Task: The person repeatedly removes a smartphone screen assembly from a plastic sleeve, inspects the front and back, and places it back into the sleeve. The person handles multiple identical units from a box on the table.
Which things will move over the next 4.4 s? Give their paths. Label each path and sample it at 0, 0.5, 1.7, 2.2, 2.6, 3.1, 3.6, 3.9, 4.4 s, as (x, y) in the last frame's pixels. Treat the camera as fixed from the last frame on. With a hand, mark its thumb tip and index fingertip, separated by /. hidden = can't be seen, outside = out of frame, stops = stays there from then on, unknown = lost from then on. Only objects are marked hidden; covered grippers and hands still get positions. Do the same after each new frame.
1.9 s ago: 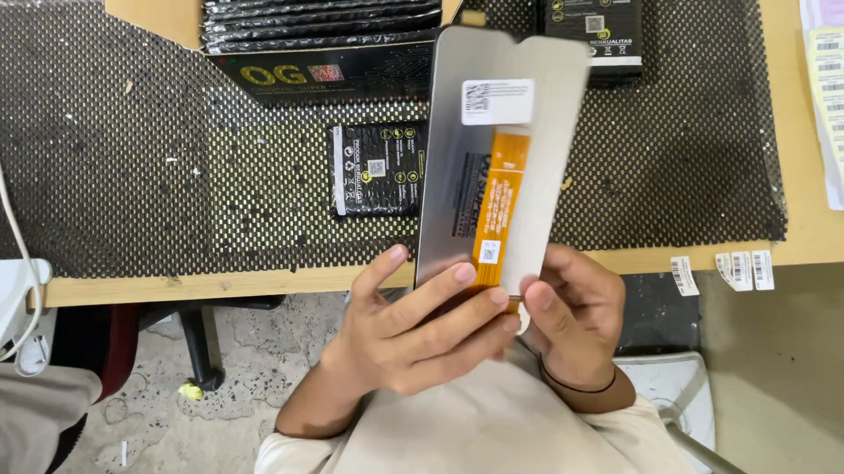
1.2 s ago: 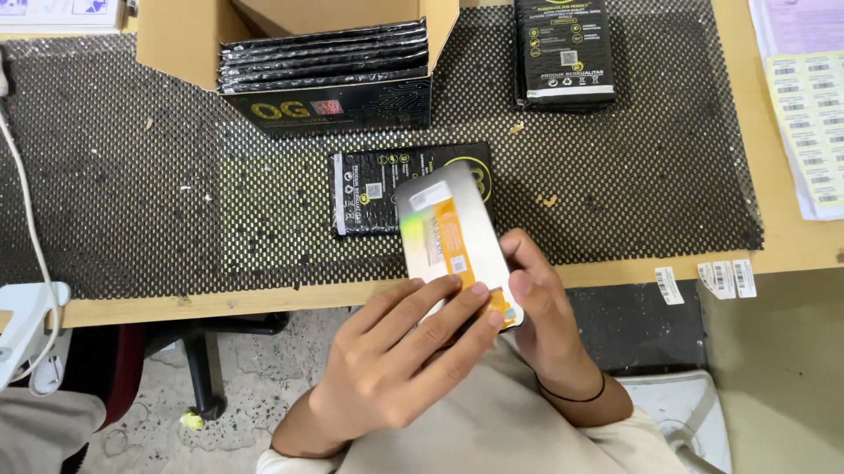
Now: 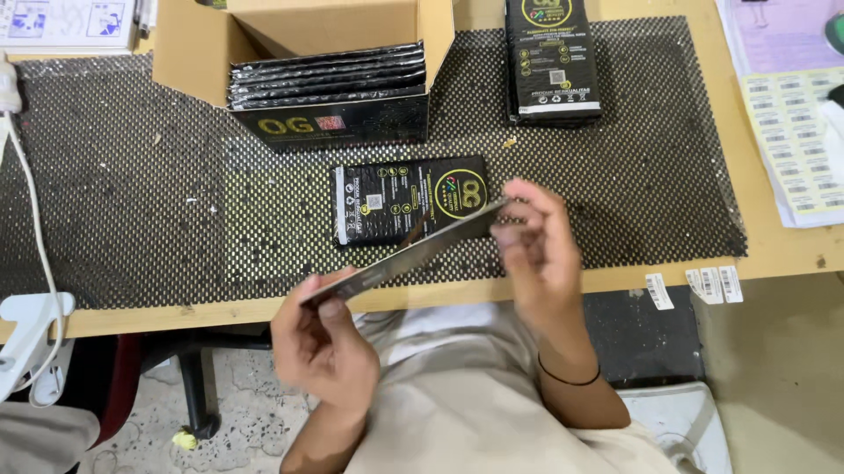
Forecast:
smartphone screen with orange flex cable: (409, 253) (438, 235) (473, 204) (477, 237) (445, 253) (433, 243) (434, 244) (438, 259) (467, 312)
left hand: (329, 301)/(313, 282) (368, 281)/(356, 261) (460, 306)/(404, 224) (432, 334)/(404, 251) (400, 336)/(372, 256) (397, 328)/(363, 253) (393, 332)/(373, 283) (394, 349)/(362, 270) (393, 396)/(383, 307)
right hand: (504, 232)/(510, 188) (535, 221)/(538, 209) (622, 235)/(613, 228) (617, 292)/(612, 278) (572, 319)/(571, 313) (564, 320)/(560, 315) (562, 320)/(559, 313) (571, 317)/(567, 315) (614, 373)/(604, 375)

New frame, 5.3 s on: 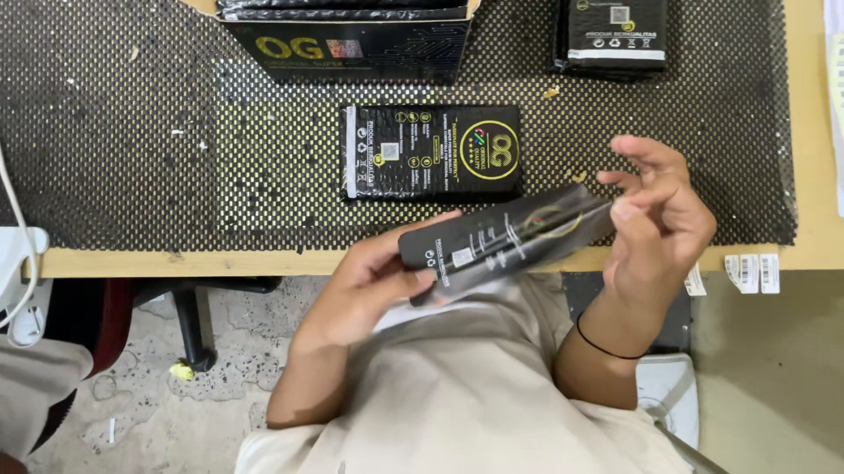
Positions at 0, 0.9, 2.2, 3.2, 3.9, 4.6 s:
smartphone screen with orange flex cable: (501, 240) (496, 211) (471, 178) (498, 184) (493, 204) (514, 182)
left hand: (437, 280)/(454, 222) (416, 215)/(441, 184) (380, 201)/(422, 181) (401, 222)/(411, 173) (438, 228)/(456, 221) (457, 246)/(474, 210)
right hand: (621, 205)/(628, 214) (635, 208)/(635, 208) (440, 222)/(420, 212) (548, 201)/(547, 149) (518, 201)/(512, 172) (599, 244)/(596, 167)

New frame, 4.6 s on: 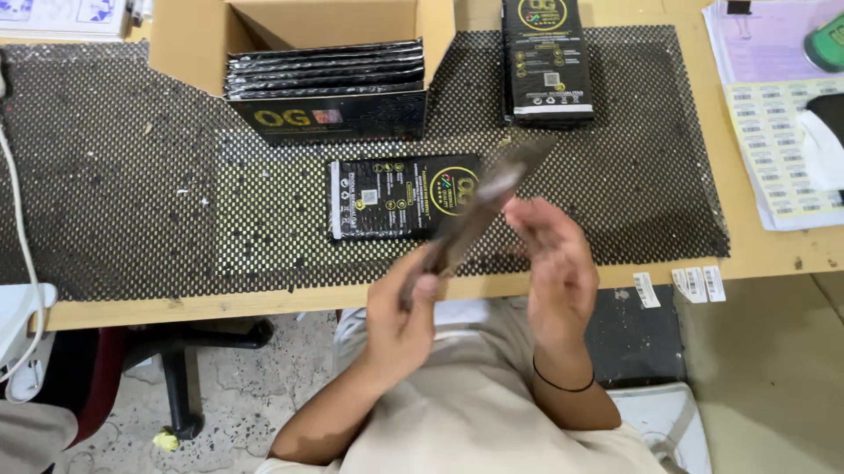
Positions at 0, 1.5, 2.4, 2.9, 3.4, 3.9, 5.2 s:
smartphone screen with orange flex cable: (475, 217) (471, 203) (466, 207) (485, 218) (566, 211) (621, 195) hidden
black OG plastic sleeve: (405, 198) (405, 198) (405, 198) (405, 198) (404, 197) (418, 227) (439, 220)
small white barcode sticker: (646, 290) (533, 231) (476, 186) (491, 203) (592, 192) (660, 188) hidden
left hand: (431, 275)/(444, 243) (456, 275)/(429, 210) (452, 271)/(434, 223) (454, 284)/(440, 226) (446, 248)/(416, 170) (458, 271)/(433, 185) (493, 261)/(462, 176)
right hand: (546, 262)/(540, 200) (510, 244)/(521, 233) (460, 186)/(529, 143) (461, 214)/(503, 166) (597, 203)/(670, 138) (663, 199)/(744, 176) (504, 248)/(523, 222)

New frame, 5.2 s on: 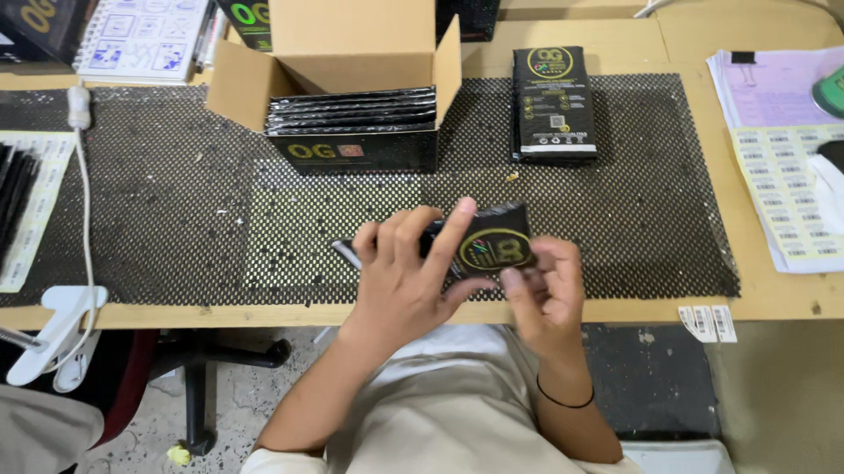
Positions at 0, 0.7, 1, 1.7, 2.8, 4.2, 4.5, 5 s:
black OG plastic sleeve: (446, 245) (370, 103) (374, 101) (356, 106) (356, 106) hidden hidden hidden
smartphone screen with orange flex cable: hidden hidden hidden hidden (554, 120) (480, 219) (478, 223) (465, 221)
black OG plastic sleeve: (555, 103) (555, 103) (553, 100) (505, 116) (459, 187) (417, 222) stops
left hand: (492, 284)/(465, 205) (378, 96)/(374, 86) (397, 96)/(377, 77) (488, 239)/(404, 76) (507, 220)/(462, 135) (482, 330)/(498, 349) (454, 343)/(455, 378) (484, 336)/(489, 324)
right hand: (507, 274)/(526, 251) (563, 148)/(587, 66) (567, 86)/(618, 69) (507, 147)/(516, 128) (610, 87)/(616, 121) (502, 286)/(496, 273) (497, 287)/(490, 276) (487, 283)/(481, 276)

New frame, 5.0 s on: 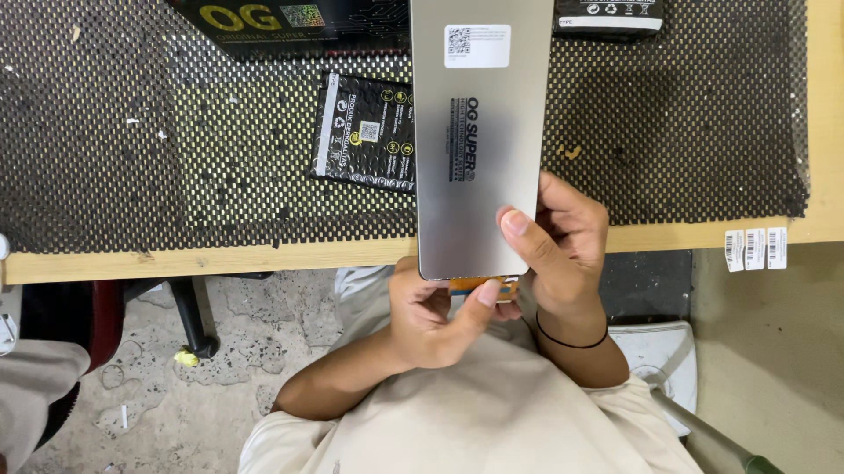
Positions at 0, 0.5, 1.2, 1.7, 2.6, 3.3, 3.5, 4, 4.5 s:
smartphone screen with orange flex cable: (477, 129) (480, 123) (576, 80) (562, 73) (566, 78) (547, 90) (517, 122) (510, 183) (460, 219)
left hand: (501, 285)/(509, 271) (500, 292)/(498, 266) (468, 318)/(467, 263) (520, 397)/(515, 355) (547, 358)/(549, 341) (477, 373)/(485, 349) (475, 407)/(478, 373) (472, 290)/(512, 323) (484, 334)/(495, 344)
right hand: (507, 217)/(498, 206) (505, 221)/(498, 219) (570, 158)/(566, 153) (561, 149)/(551, 149) (559, 152)/(547, 156) (547, 167)/(535, 160) (526, 197)/(512, 201) (553, 278)/(542, 315) (510, 262)/(535, 295)

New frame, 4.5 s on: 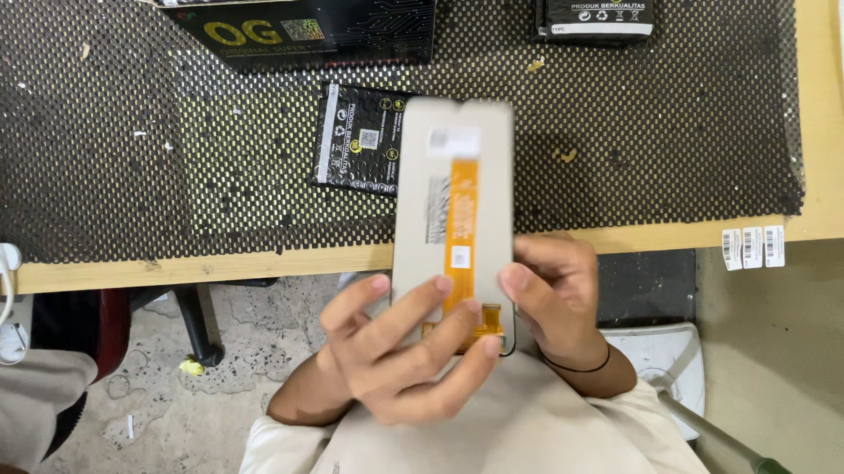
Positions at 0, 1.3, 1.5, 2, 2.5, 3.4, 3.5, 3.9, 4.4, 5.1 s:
smartphone screen with orange flex cable: (455, 224) (491, 181) (521, 197) (407, 105) (445, 121) (453, 130) (454, 132) (469, 158) (462, 160) (447, 97)
left hand: (480, 336)/(490, 346) (431, 253)/(389, 194) (481, 285)/(464, 216) (421, 231)/(347, 177) (441, 250)/(376, 184) (446, 267)/(389, 199) (446, 266)/(388, 192) (442, 271)/(393, 207) (447, 274)/(400, 210) (444, 237)/(390, 158)
right hand: (505, 265)/(530, 297) (603, 162)/(617, 144) (635, 158)/(618, 156) (630, 236)/(619, 233) (649, 191)/(633, 190) (622, 192)/(607, 190) stops

